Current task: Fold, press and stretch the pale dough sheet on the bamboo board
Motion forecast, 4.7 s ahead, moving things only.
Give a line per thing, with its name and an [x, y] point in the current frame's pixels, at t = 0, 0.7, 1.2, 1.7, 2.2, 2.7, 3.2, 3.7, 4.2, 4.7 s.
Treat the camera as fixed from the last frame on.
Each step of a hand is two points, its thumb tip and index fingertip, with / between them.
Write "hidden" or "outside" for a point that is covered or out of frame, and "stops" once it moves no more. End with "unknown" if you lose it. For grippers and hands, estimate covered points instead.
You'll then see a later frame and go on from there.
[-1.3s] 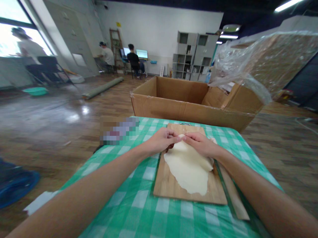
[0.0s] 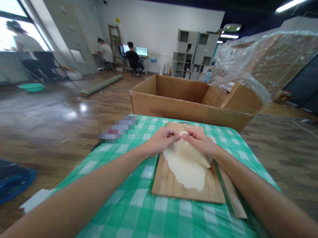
left hand: [184, 138]/[181, 143] [182, 143]/[181, 142] [180, 143]/[180, 143] [181, 144]/[181, 145] [183, 143]/[180, 146] [180, 138]/[176, 142] [181, 133]/[179, 137] [183, 140]/[181, 141] [182, 142]/[180, 145] [178, 147]/[175, 150]
right hand: [181, 137]/[183, 141] [182, 145]/[183, 146] [182, 146]/[184, 147] [181, 149]/[184, 149] [181, 149]/[183, 150] [182, 138]/[182, 145] [182, 141]/[183, 148] [181, 147]/[183, 147] [181, 152]/[181, 148] [182, 152]/[181, 147]

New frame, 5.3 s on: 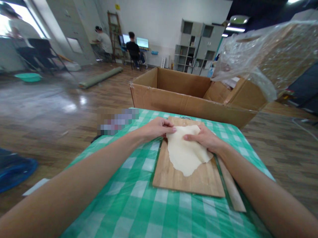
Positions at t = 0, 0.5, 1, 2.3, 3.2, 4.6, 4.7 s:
pale dough sheet: [187, 149] [188, 147] [188, 150] [187, 154] stops
left hand: [179, 133]/[176, 134] [187, 129]/[185, 131] [187, 131]/[185, 134] [188, 130]/[185, 134] [188, 132]/[184, 138] [185, 132]/[182, 136] [184, 133]/[182, 136]
right hand: [183, 139]/[183, 134] [196, 123]/[189, 122] [188, 130]/[191, 131] [188, 129]/[189, 132] [184, 131]/[186, 136] [185, 131]/[187, 133] [185, 131]/[187, 133]

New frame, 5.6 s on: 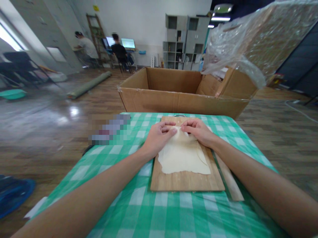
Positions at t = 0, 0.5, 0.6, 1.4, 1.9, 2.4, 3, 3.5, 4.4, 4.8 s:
pale dough sheet: [183, 153] [183, 154] [183, 154] [182, 154] [181, 142] [178, 142] [176, 138] [182, 139] [184, 150] [182, 144]
left hand: [179, 130]/[176, 126] [178, 128]/[172, 123] [179, 128]/[174, 125] [181, 130]/[179, 133] [177, 124]/[177, 129] [172, 125]/[172, 129] [196, 156]/[190, 146] [183, 160]/[183, 166] [185, 144]/[182, 128] [206, 177]/[201, 150]
right hand: [181, 129]/[183, 132] [178, 130]/[180, 134] [178, 129]/[181, 133] [178, 127]/[177, 130] [181, 122]/[181, 125] [182, 120]/[184, 127] [185, 127]/[188, 128] [194, 136]/[194, 128] [190, 141]/[191, 137] [188, 130]/[191, 134]

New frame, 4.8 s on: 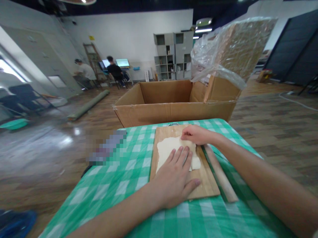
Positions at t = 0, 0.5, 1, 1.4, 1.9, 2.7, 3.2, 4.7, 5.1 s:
left hand: [201, 184]/[195, 156] [201, 187]/[194, 155] [204, 190]/[195, 156] [206, 195]/[196, 158] stops
right hand: [182, 138]/[185, 141] [178, 137]/[184, 139] [177, 136]/[183, 138] [174, 136]/[183, 138] [169, 136]/[178, 138] [163, 137]/[173, 138] [161, 137]/[174, 139] [153, 137]/[164, 141] [159, 129]/[162, 129]

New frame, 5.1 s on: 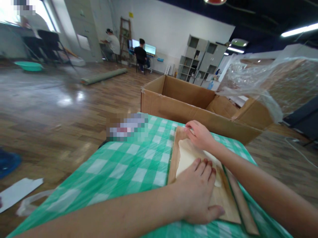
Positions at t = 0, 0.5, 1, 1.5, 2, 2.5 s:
left hand: [230, 214]/[216, 171] [229, 210]/[217, 170] [229, 211]/[216, 170] [199, 181]/[198, 177] [200, 183]/[195, 178] [210, 193]/[202, 199]
right hand: [185, 129]/[186, 130] [198, 141]/[204, 149] [198, 141]/[205, 151] [198, 140]/[200, 147] stops

